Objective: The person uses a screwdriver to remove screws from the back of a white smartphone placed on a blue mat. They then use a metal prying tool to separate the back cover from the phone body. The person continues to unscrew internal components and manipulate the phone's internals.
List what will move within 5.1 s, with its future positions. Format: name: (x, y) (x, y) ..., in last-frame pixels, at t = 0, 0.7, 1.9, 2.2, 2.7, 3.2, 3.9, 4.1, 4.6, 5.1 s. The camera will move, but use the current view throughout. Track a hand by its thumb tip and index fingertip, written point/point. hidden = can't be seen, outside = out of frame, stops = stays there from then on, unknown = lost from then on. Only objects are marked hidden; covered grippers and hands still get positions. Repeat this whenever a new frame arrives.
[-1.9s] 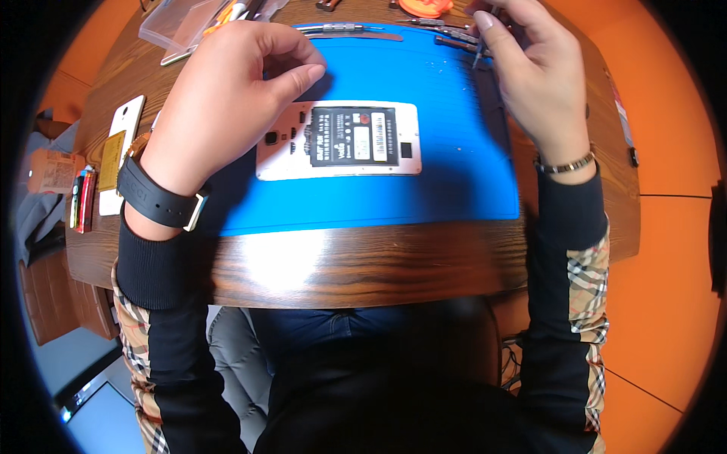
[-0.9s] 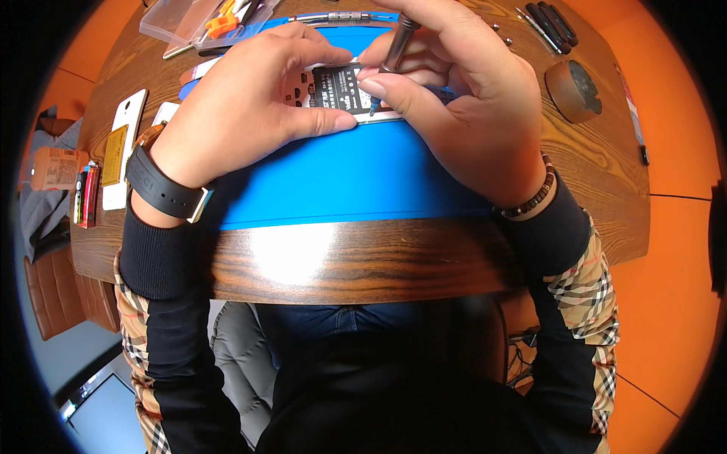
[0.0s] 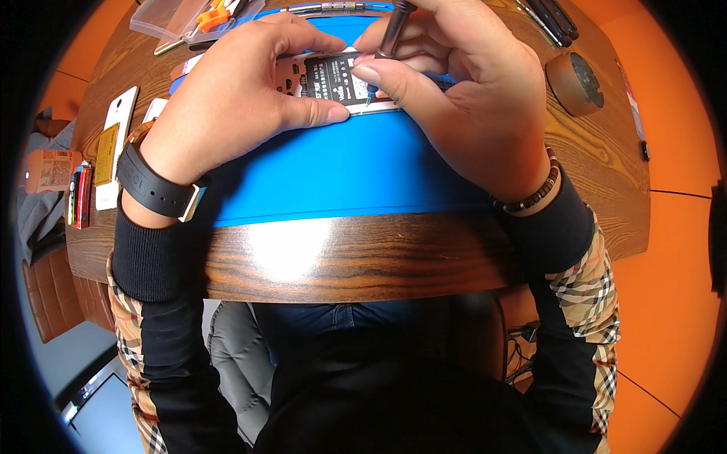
dark precision screwdriver: (390, 41) (378, 40) (368, 41) (378, 40) (372, 39) (381, 40) (377, 38) (373, 39) (377, 38) (378, 45)
left hand: (332, 116)/(334, 51) (323, 117)/(327, 56) (317, 120)/(326, 56) (320, 121)/(329, 57) (325, 119)/(330, 57) (331, 113)/(334, 51) (330, 114)/(332, 53) (333, 115)/(336, 53) (331, 114)/(334, 52) (328, 120)/(341, 60)
right hand: (368, 65)/outside (354, 64)/outside (345, 57)/outside (365, 72)/outside (364, 69)/outside (377, 73)/outside (376, 73)/outside (361, 76)/outside (375, 69)/outside (383, 68)/outside

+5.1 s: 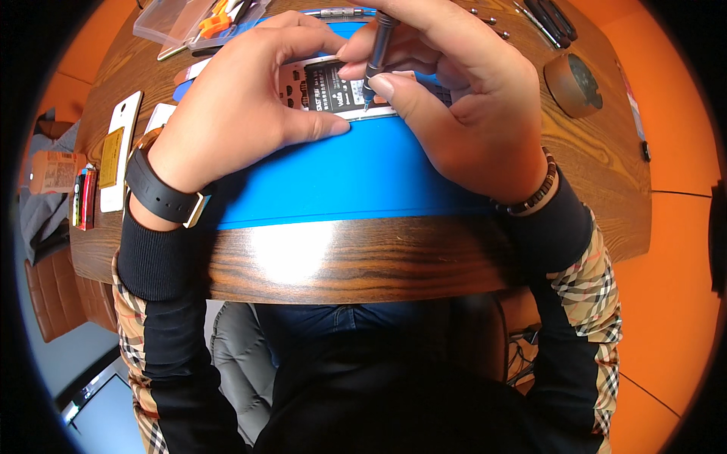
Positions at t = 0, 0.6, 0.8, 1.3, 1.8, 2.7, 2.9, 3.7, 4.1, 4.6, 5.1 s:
dark precision screwdriver: (378, 50) (417, 20) (430, 30) (412, 45) (403, 48) (407, 69) (410, 71) (419, 57) (423, 52) (412, 54) (410, 52)
left hand: (331, 124)/(343, 65) (339, 130)/(358, 84) (341, 112)/(364, 48) (332, 125)/(354, 41) (333, 119)/(350, 41) (348, 136)/(346, 61) (347, 128)/(350, 57) (332, 126)/(348, 48) (344, 128)/(359, 44) stops
right hand: (384, 73)/outside (407, 37)/outside (413, 49)/outside (396, 66)/outside (388, 57)/outside (400, 85)/(371, 15) (391, 79)/(367, 17) (400, 76)/outside (409, 76)/outside (402, 82)/outside (408, 77)/outside

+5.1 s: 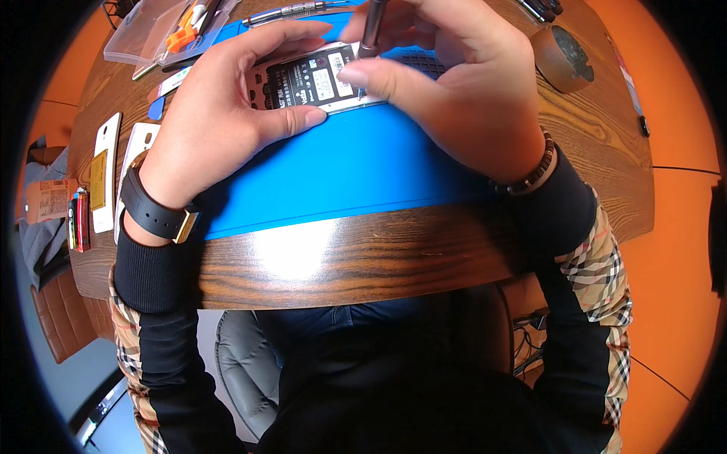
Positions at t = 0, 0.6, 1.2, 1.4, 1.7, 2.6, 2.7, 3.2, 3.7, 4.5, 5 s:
white smartphone with exposed battery: (316, 81) (316, 82) (318, 83) (314, 84) (315, 87) (332, 91) (324, 92) (328, 106) (319, 104) (306, 108) (306, 108)
dark precision screwdriver: (370, 32) (364, 34) (371, 36) (373, 36) (366, 52) (389, 79) (380, 81) hidden hidden (385, 99) (381, 111)
left hand: (320, 118)/(326, 33) (320, 120)/(324, 36) (323, 120)/(330, 35) (324, 123)/(332, 33) (316, 127)/(321, 50) (324, 135)/(337, 52) (322, 136)/(343, 43) (328, 151)/(352, 63) (336, 168)/(340, 50) (306, 136)/outside unknown
right hand: (375, 58)/outside (363, 73)/outside (373, 71)/outside (367, 78)/outside (371, 81)/(318, 4) (390, 103)/(348, 38) (390, 100)/(338, 30) (379, 138)/(348, 95) (379, 133)/(347, 89) (390, 120)/(332, 56) (397, 133)/(349, 83)

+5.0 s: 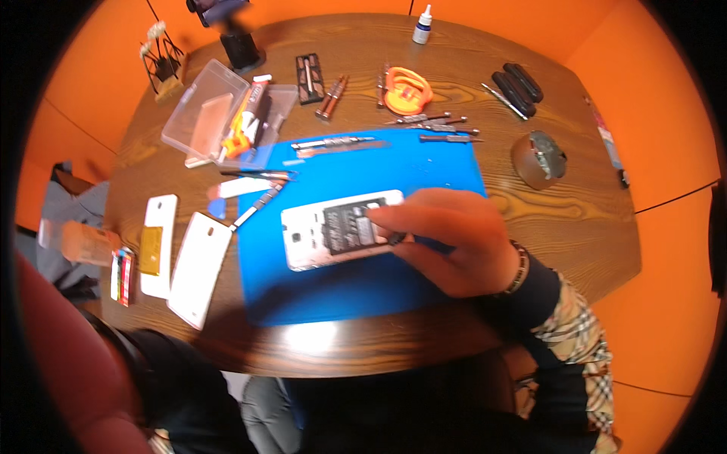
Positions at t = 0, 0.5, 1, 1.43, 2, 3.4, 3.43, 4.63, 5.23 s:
dark precision screwdriver: (395, 237) hidden hidden hidden hidden hidden hidden (395, 239) (446, 161)
left hand: (164, 307)/(112, 106) (213, 286)/(174, 161) (177, 282)/(143, 166) (184, 280)/(156, 193) (134, 256)/(112, 182) (347, 272)/(362, 191) (346, 273)/(362, 192) (349, 271)/(365, 192) (344, 270)/(364, 172)
right hand: (405, 249)/(375, 222) (405, 260)/(390, 250) (408, 254)/(368, 232) (403, 257)/(382, 243) (399, 250)/(360, 223) (395, 252)/(363, 223) (396, 248)/(362, 220) (399, 250)/(364, 217) (432, 174)/(445, 101)

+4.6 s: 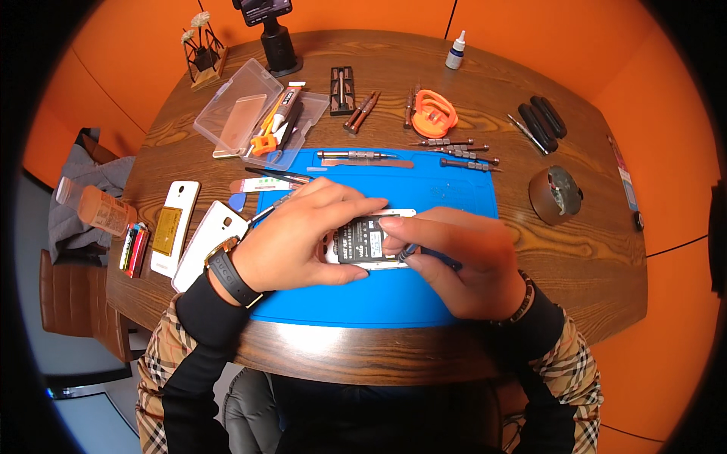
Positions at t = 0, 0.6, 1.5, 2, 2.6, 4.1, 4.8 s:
white smartphone with exposed battery: (363, 239) (364, 240) (371, 253) stops
dark precision screwdriver: (408, 251) (464, 183) (429, 201) (425, 203) (421, 207) (419, 210) (424, 206)
left hand: (359, 278)/(385, 204) (355, 276)/(386, 185) (360, 284)/(392, 178) stops
right hand: (410, 262)/(382, 226) (450, 195)/(470, 126) (414, 211)/(417, 154) (412, 219)/(408, 163) (414, 222)/(402, 175) (417, 225)/(399, 175) (422, 221)/(406, 165)

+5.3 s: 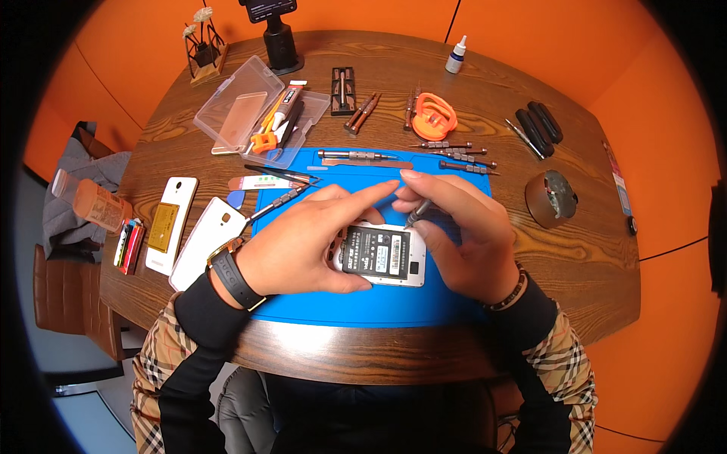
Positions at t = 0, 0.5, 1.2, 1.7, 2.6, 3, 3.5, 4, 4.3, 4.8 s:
white smartphone with exposed battery: (369, 252) (370, 251) (369, 252) (369, 252) (369, 252) (370, 252) (369, 251) (369, 251) (370, 251) (365, 236)
dark precision screwdriver: (419, 210) (422, 208) (423, 205) (422, 206) (419, 212) (419, 212) (422, 205) (423, 202) (438, 194) (435, 200)
left hand: (361, 287)/(397, 184) (362, 287)/(398, 185) (362, 285)/(397, 184) (361, 285)/(397, 185) (362, 286)/(396, 183) (364, 284)/(398, 183) (359, 283)/(395, 182) (358, 285)/(395, 183) (359, 284)/(395, 185) (359, 267)/(384, 169)
right hand: (414, 227)/(401, 177) (418, 223)/(405, 173) (413, 225)/(407, 171) (414, 225)/(409, 174) (416, 226)/(405, 182) (413, 227)/(402, 182) (421, 222)/(405, 174) (421, 220)/(408, 164) (429, 210)/(438, 145) (418, 215)/(426, 153)

